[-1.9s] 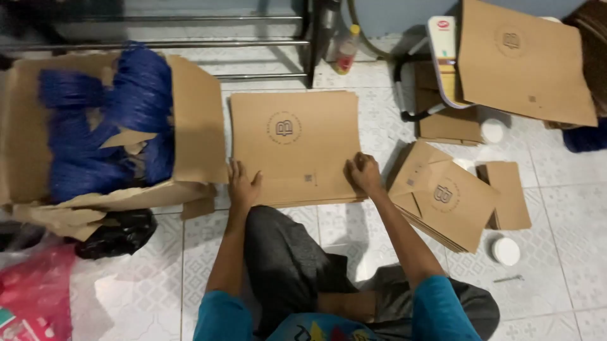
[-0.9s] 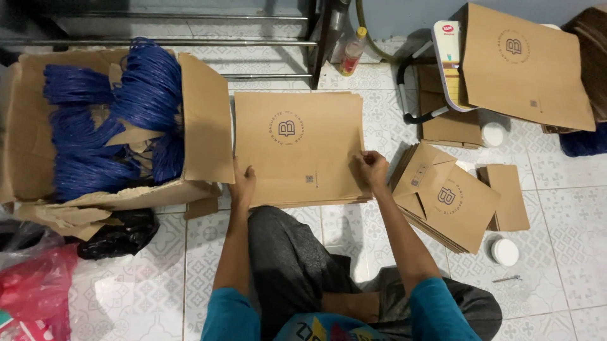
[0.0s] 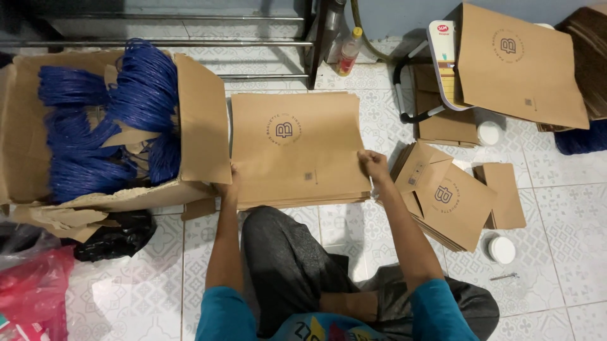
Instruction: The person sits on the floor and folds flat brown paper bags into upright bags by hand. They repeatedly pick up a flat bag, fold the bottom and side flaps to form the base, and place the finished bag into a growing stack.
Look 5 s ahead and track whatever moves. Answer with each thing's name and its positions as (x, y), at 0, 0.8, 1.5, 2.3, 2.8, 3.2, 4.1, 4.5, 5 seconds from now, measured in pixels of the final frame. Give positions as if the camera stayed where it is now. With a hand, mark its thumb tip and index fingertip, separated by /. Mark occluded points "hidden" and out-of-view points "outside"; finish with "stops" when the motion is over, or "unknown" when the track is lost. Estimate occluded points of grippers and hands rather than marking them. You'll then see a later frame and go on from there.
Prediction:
brown paper bag with logo: (298, 148) (322, 142) (348, 159) (331, 102) (312, 137) (309, 140) (298, 138) (293, 144) (293, 148)
left hand: (228, 160)/(221, 154) (254, 162)/(243, 145) (273, 159)/(258, 151) (262, 145)/(234, 133) (260, 169)/(240, 168) (286, 181)/(285, 166) (277, 182)/(286, 177) (274, 191)/(277, 179) (253, 190)/(249, 172)
right hand: (360, 152)/(359, 157) (385, 150)/(393, 141) (401, 169)/(408, 154) (400, 148)/(416, 145) (367, 164)/(382, 161) (308, 193)/(307, 169) (302, 190)/(295, 174) (272, 201)/(277, 180) (333, 194)/(339, 177)

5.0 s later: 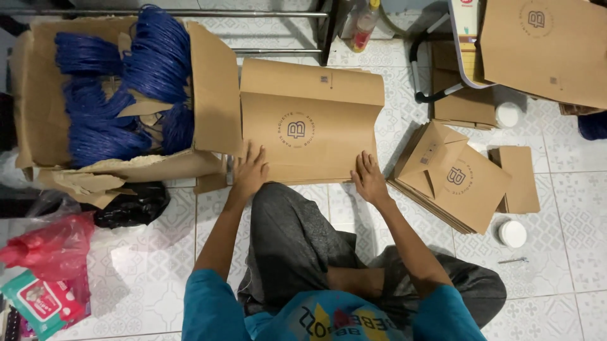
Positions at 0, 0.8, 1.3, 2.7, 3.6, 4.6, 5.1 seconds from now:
brown paper bag with logo: (310, 123) (326, 124) (310, 176) (458, 229) (433, 238) (406, 174) (398, 202)
left hand: (268, 165)/(265, 147) (319, 157)/(307, 156) (274, 187)/(256, 173) (462, 216)/(460, 211) (433, 227)/(434, 221) (341, 194)/(345, 188) (374, 205)/(368, 191)
right hand: (349, 171)/(356, 154) (332, 181)/(329, 169) (324, 149)/(334, 129) (494, 240)/(493, 235) (458, 240)/(450, 234) (478, 205)/(485, 194) (431, 224)/(456, 191)

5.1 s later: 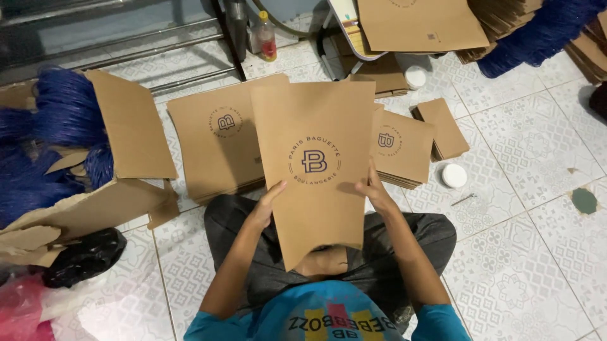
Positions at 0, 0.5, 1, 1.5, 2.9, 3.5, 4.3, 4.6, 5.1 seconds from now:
brown paper bag with logo: (317, 170) (314, 161) (288, 136) (247, 91) (266, 131) stops
left hand: (292, 178)/(294, 172) (277, 161)/(259, 157) (248, 153)/(233, 139) (229, 128)/(220, 119) (267, 175)/(266, 163) (266, 179)/(257, 157) (268, 179)/(260, 159) (266, 177)/(258, 157) (256, 163)/(233, 149)
right hand: (344, 179)/(365, 147) (353, 158)/(365, 153) (320, 146)/(334, 116) (272, 107)/(283, 98) (287, 170)/(283, 159) (223, 119)/(222, 104) (257, 129)/(256, 109) (244, 99)/(250, 81) (286, 148)/(298, 131)

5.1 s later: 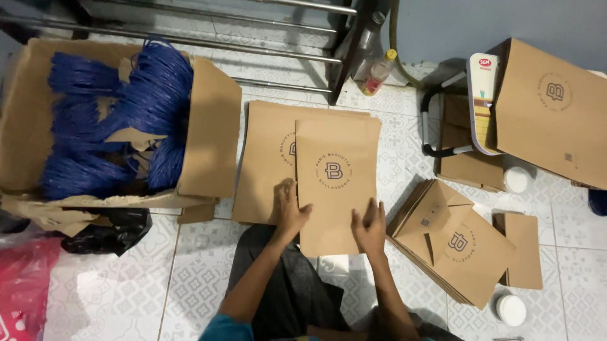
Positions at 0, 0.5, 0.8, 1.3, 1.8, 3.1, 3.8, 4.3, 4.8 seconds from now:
brown paper bag with logo: (337, 186) (340, 160) (334, 162) (335, 165) (345, 182) outside outside outside outside
left hand: (312, 207)/(295, 182) (311, 168)/(304, 150) (309, 182)/(312, 166) (306, 179)/(299, 164) (319, 209)/(314, 183) outside outside outside outside
right hand: (353, 212)/(373, 198) (338, 199)/(349, 179) (305, 204)/(308, 184) (339, 237)/(342, 216) (345, 254)/(353, 235) outside outside outside outside

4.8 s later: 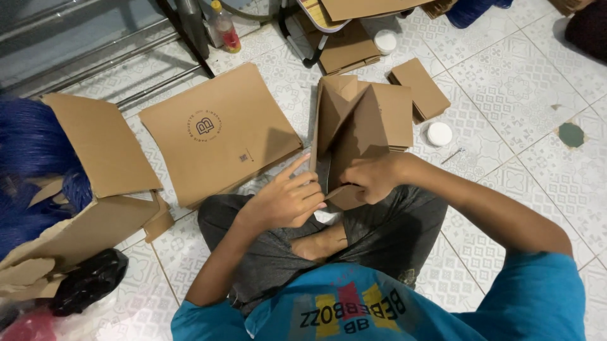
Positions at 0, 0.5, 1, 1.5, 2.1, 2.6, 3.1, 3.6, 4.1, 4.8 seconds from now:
left hand: (326, 202)/(315, 201) (323, 198)/(314, 183) (324, 167)/(321, 159) (336, 196)/(332, 179) (335, 192)/(334, 192) (354, 204)/(351, 203) (349, 204)/(340, 192) (325, 168)/(325, 161) (320, 165)/(322, 166) (314, 165)/(313, 161)
right hand: (354, 195)/(362, 191) (362, 214)/(377, 200) (371, 180)/(377, 159) (370, 195)/(370, 182) (369, 191)/(368, 186) (358, 203)/(358, 200) (368, 195)/(364, 189) (332, 200)/(340, 183) (319, 184)/(321, 180) (353, 185)/(352, 169)

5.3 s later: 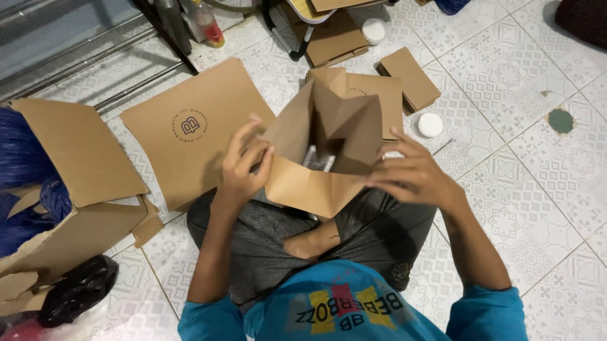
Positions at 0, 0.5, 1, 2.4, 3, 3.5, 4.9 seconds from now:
brown paper bag with logo: (322, 147) (364, 136) (358, 142) (352, 148) (325, 158) (343, 147) (352, 121)
left hand: (270, 147)/(269, 148) (344, 190)/(349, 186) (323, 181)/(327, 183) (325, 219)/(323, 215) (305, 190)/(292, 192) (316, 184)/(320, 179) (332, 156)/(330, 150)
right hand: (367, 184)/(365, 183) (365, 190)/(359, 180) (350, 191)/(356, 187) (365, 202)/(355, 205) (366, 195)/(381, 196) (362, 188)/(369, 177) (348, 166)/(353, 160)

